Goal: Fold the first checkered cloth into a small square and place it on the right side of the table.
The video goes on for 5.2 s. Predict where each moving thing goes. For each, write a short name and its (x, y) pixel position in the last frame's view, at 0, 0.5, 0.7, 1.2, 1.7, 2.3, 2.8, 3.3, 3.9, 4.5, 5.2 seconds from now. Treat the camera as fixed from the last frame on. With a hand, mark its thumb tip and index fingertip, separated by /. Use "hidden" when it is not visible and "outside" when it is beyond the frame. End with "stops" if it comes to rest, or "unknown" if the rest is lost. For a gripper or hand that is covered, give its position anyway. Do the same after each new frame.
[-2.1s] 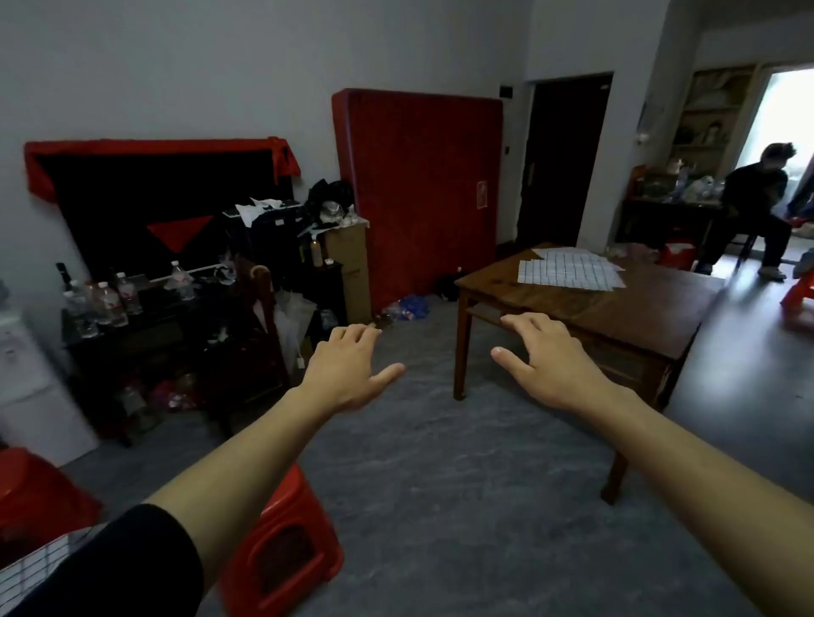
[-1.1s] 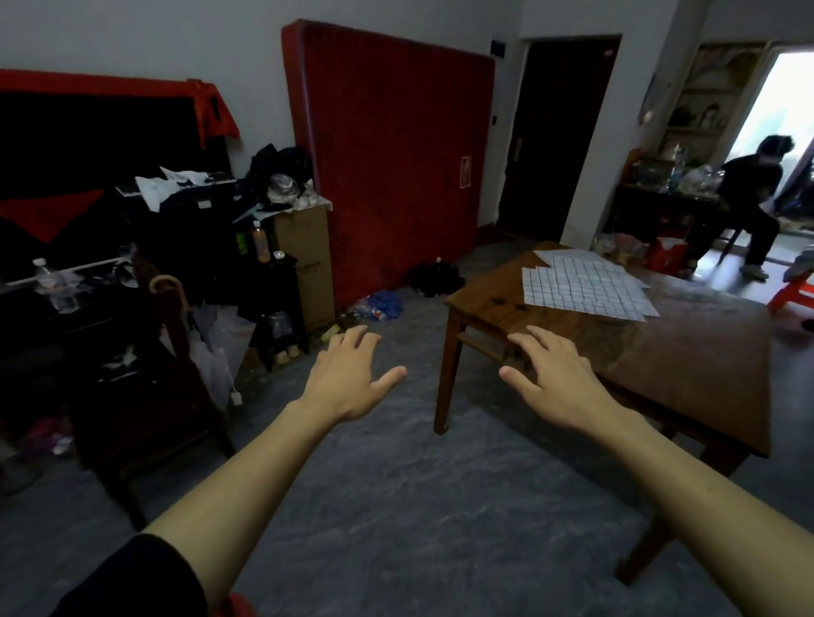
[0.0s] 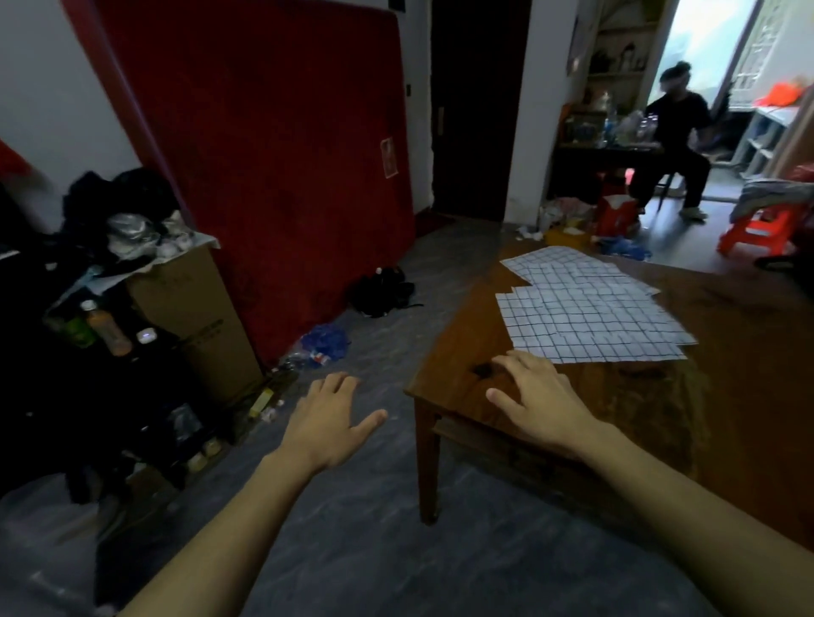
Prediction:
white checkered cloth: (585, 302) (585, 302) (585, 302) (585, 302) (585, 302) (585, 302) (585, 302) (582, 297) (576, 293) (550, 299) (544, 333)
left hand: (386, 408)/(361, 377) (438, 347)/(429, 324) (461, 343)/(455, 322) (504, 311)/(499, 295) (516, 314)/(516, 303) (550, 318)/(549, 311) (572, 334)/(572, 321) (568, 329)/(566, 327) (558, 303)/(555, 298) (512, 291)/(512, 293) (475, 334)/(479, 330)
right hand: (486, 386)/(492, 353) (517, 353)/(536, 332) (537, 349)/(556, 332) (576, 324)/(589, 313) (579, 327)/(593, 320) (575, 329)/(587, 323) (579, 338)/(591, 320) (581, 337)/(588, 324) (586, 314)/(586, 312) (591, 330)/(588, 330) (595, 364)/(592, 365)

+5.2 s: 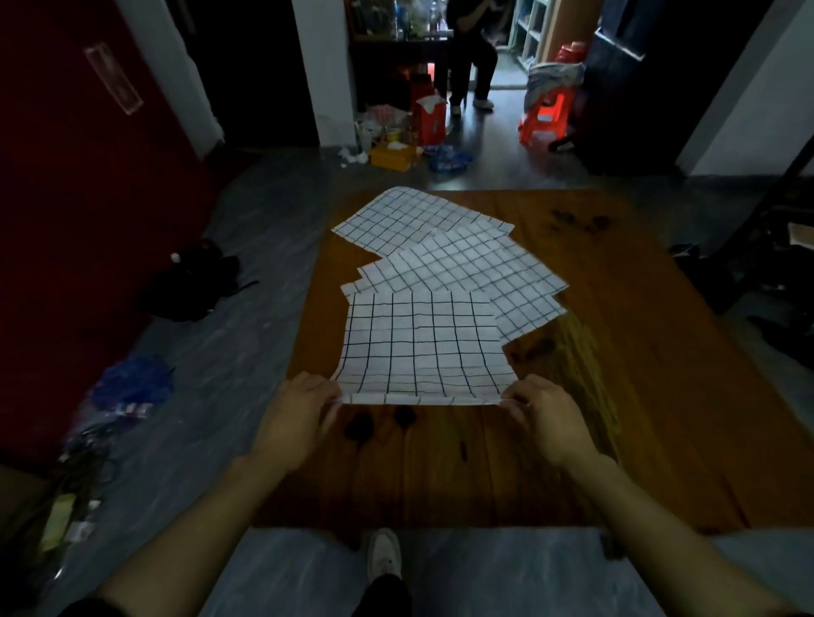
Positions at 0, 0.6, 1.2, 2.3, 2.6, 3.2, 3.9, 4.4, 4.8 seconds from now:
white checkered cloth: (422, 346) (416, 421) (421, 416) (426, 413) (424, 411) stops
left hand: (333, 412)/(337, 405) (307, 470)/(306, 474) (317, 399)/(319, 397) (359, 374)/(362, 356) (391, 424)/(396, 395) (382, 439)/(383, 405) (374, 459)/(376, 418) (329, 459)/(349, 413) (310, 469)/(334, 420)
right hand: (506, 403)/(502, 403) (515, 463)/(512, 460) (507, 408)/(502, 401) (481, 384)/(481, 362) (457, 425)/(464, 400) (430, 440)/(441, 405) (402, 458)/(413, 418) (473, 450)/(481, 415) (499, 452)/(510, 419)

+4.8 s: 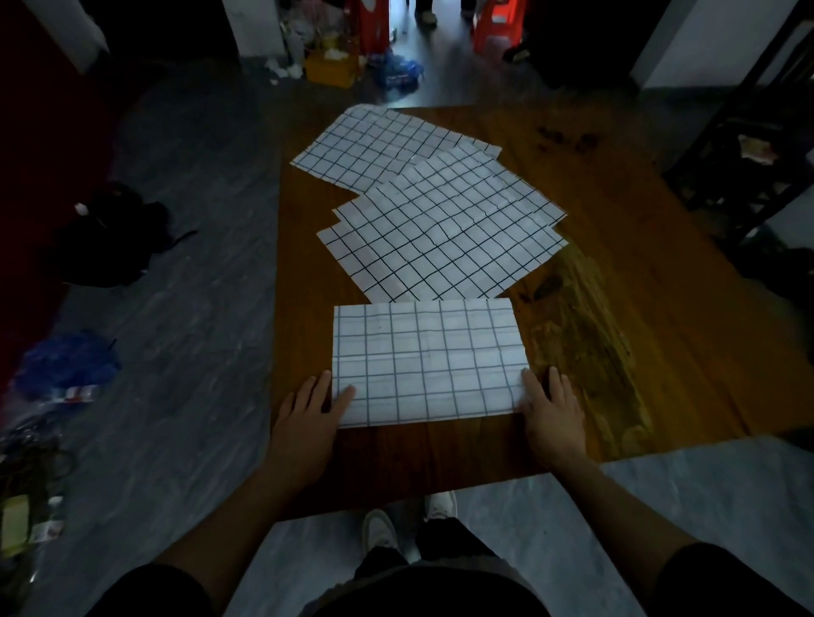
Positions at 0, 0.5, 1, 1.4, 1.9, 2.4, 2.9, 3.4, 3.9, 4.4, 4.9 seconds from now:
white checkered cloth: (430, 360) (430, 359) (429, 358) (441, 352) (440, 341) (522, 371) (603, 428) (541, 403) (485, 354) (485, 370) (485, 383)
left hand: (323, 448)/(341, 391) (338, 416)/(353, 399) (350, 417)/(353, 404) (389, 380)/(382, 377) (389, 350)/(391, 331) (426, 353)/(422, 350) (507, 384)/(502, 378) (450, 309)/(454, 306) (421, 273)/(424, 272) (421, 316)/(425, 312) (419, 346)/(424, 340)
right hand: (525, 402)/(532, 367) (445, 406)/(444, 373) (440, 417)/(447, 376) (394, 402)/(398, 358) (475, 338)/(462, 326) (599, 353)/(577, 356) (731, 376)/(691, 358) (633, 294)/(618, 307) (552, 272)/(545, 278) (547, 315)/(539, 312) (544, 334)/(541, 329)

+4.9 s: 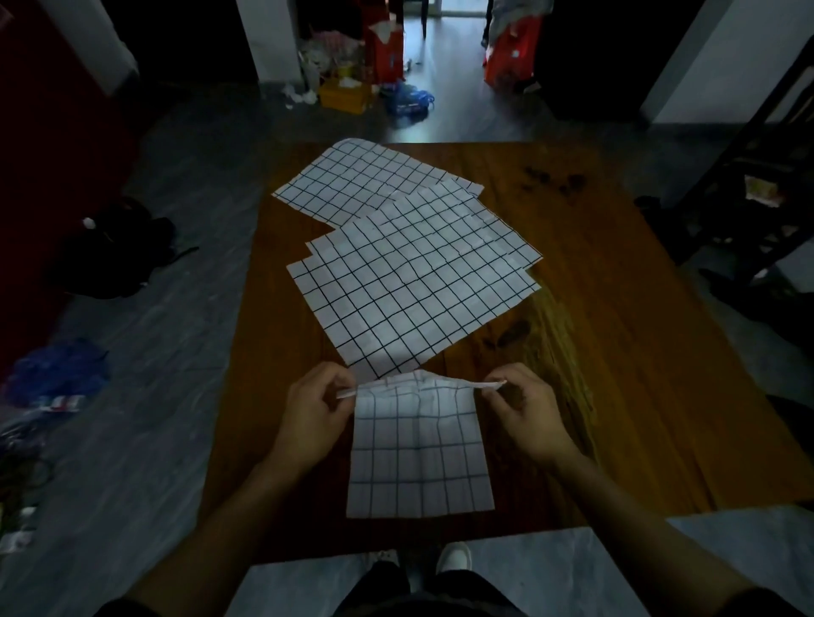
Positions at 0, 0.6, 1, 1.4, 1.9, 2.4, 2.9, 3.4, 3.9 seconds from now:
white checkered cloth: (417, 441) (416, 410) (416, 413) (419, 414) (422, 405) (423, 366) (420, 375) (414, 375) (433, 424)
left hand: (353, 397)/(355, 393) (367, 356)/(362, 343) (367, 374)/(348, 336) (366, 402)/(350, 380) (361, 395)/(354, 401) (352, 371)/(359, 366) (332, 343)/(347, 349) (352, 350)/(350, 331) (357, 381)/(357, 379)
right hand: (486, 392)/(483, 387) (467, 353)/(470, 350) (462, 389)/(466, 378) (472, 393)/(472, 391) (486, 396)/(484, 398) (497, 365)/(489, 362) (493, 352)/(484, 352) (486, 351)/(482, 344) (510, 374)/(514, 378)

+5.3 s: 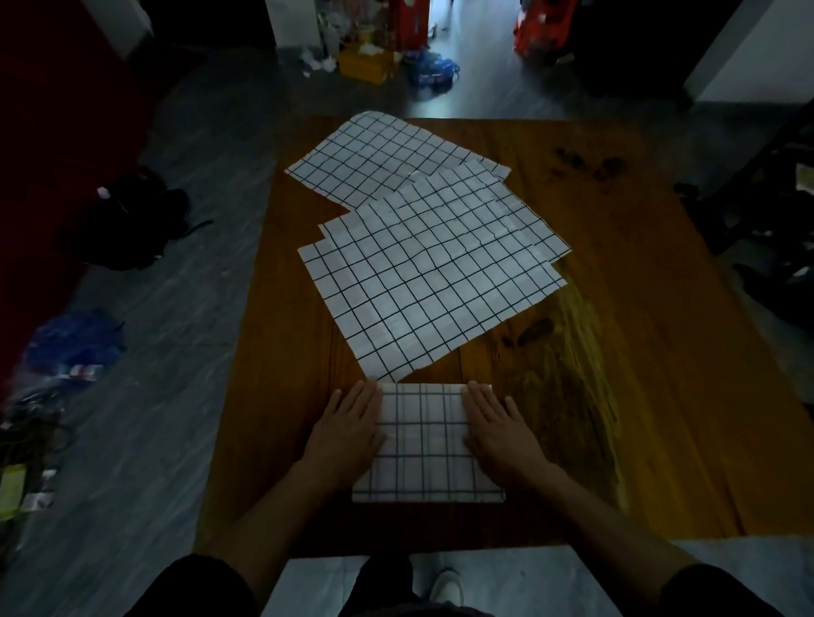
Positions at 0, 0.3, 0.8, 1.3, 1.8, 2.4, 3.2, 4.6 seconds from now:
white checkered cloth: (426, 441) (428, 440) (421, 436) (426, 393) (456, 368) (444, 420) (436, 433) (439, 433)
left hand: (386, 430)/(380, 383) (391, 420)/(382, 365) (391, 388)/(391, 388) (428, 346)/(424, 340) (406, 355)/(409, 340) (399, 379)/(403, 374) (403, 427)/(396, 417) (428, 454)/(425, 399)
right hand: (464, 431)/(469, 385) (465, 432)/(469, 379) (440, 405)/(443, 363) (447, 369)/(445, 370) (509, 365)/(503, 344) (499, 389)/(499, 386) (475, 419)/(469, 406) (455, 457)/(453, 395)

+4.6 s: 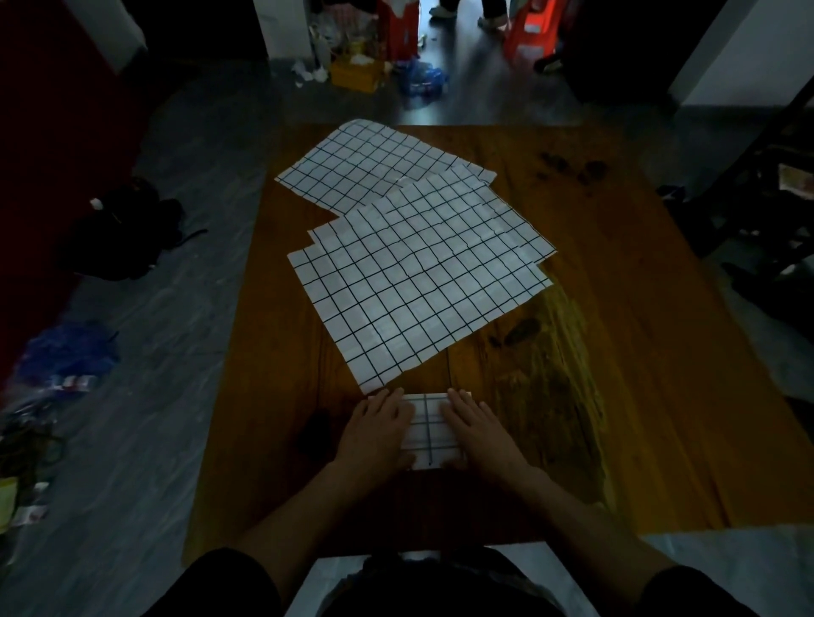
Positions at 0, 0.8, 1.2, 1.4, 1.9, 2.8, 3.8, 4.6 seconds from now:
white checkered cloth: (427, 433) (423, 439) (427, 424) (448, 401) (639, 463) outside outside outside
left hand: (416, 453)/(413, 400) (397, 419)/(396, 390) (401, 393)/(401, 394) (421, 376)/(422, 374) (601, 423)/(604, 421) outside outside (805, 186)/outside
right hand: (443, 456)/(440, 395) (450, 422)/(449, 390) (452, 400)/(451, 395) (480, 393)/(480, 394) (688, 478)/(693, 478) outside outside outside

